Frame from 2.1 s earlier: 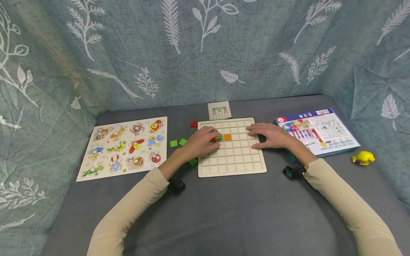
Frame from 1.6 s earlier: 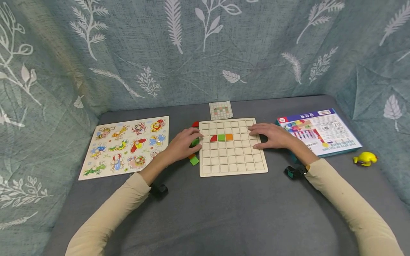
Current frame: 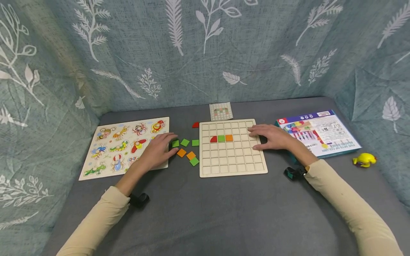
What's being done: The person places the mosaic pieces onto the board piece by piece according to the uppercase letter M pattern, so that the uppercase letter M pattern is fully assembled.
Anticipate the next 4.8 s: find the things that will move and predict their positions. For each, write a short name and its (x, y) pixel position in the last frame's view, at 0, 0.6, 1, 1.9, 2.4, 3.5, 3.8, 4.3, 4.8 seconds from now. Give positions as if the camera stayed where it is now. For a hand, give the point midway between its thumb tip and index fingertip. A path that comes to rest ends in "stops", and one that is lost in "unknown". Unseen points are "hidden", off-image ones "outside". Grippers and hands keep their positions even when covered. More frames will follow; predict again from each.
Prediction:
left hand: (171, 143) (171, 142) (171, 143) (173, 143) (173, 144) (174, 144) (175, 144) (177, 143) (180, 142)

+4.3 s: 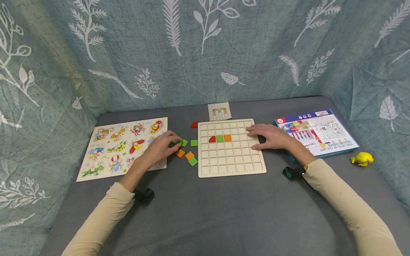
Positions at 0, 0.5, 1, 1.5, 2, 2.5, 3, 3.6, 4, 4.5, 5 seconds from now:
green square tile: (177, 142) (181, 140) (185, 139) (191, 139) (200, 138) (206, 136) (212, 135) (219, 134) (227, 133) (233, 134) (235, 135)
left hand: (175, 143) (179, 142) (184, 141) (189, 141) (197, 140) (203, 138) (209, 138) (216, 137) (224, 137) (230, 138) (231, 137)

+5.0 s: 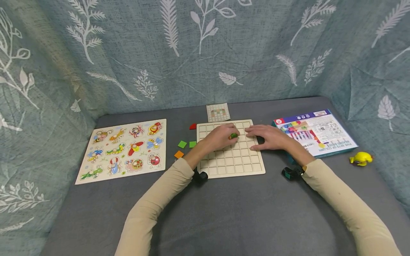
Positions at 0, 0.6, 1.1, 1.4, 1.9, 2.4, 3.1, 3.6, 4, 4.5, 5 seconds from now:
left hand: (230, 138) (229, 139) (225, 142) (201, 144) (172, 154) (172, 144) (177, 136) (179, 133) (182, 131) (185, 128) (188, 127)

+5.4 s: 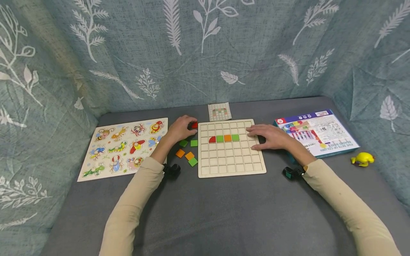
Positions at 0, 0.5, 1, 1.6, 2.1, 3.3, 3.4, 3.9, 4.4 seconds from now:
red quarter-circle tile: (194, 126) (194, 126) (194, 125) (194, 125) (198, 124) (202, 124) (206, 125) (224, 129) (239, 133)
left hand: (190, 126) (190, 125) (190, 126) (189, 126) (193, 126) (198, 126) (201, 127) (218, 131) (232, 135)

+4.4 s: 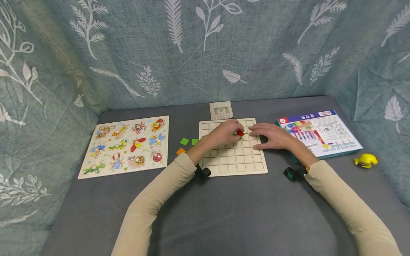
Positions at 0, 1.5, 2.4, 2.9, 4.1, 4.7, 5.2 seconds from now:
left hand: (233, 136) (237, 138) (183, 140) (167, 151) (175, 140) (180, 141) (180, 141)

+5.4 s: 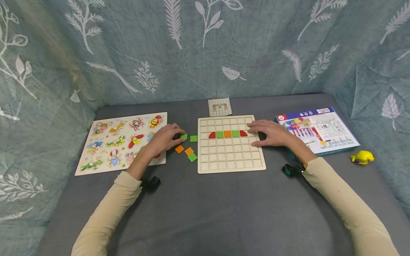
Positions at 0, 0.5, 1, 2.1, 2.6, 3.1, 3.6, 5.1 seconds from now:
green square tile: (184, 137) (193, 136) (202, 136) (212, 141) stops
left hand: (178, 137) (188, 137) (196, 138) (206, 142) stops

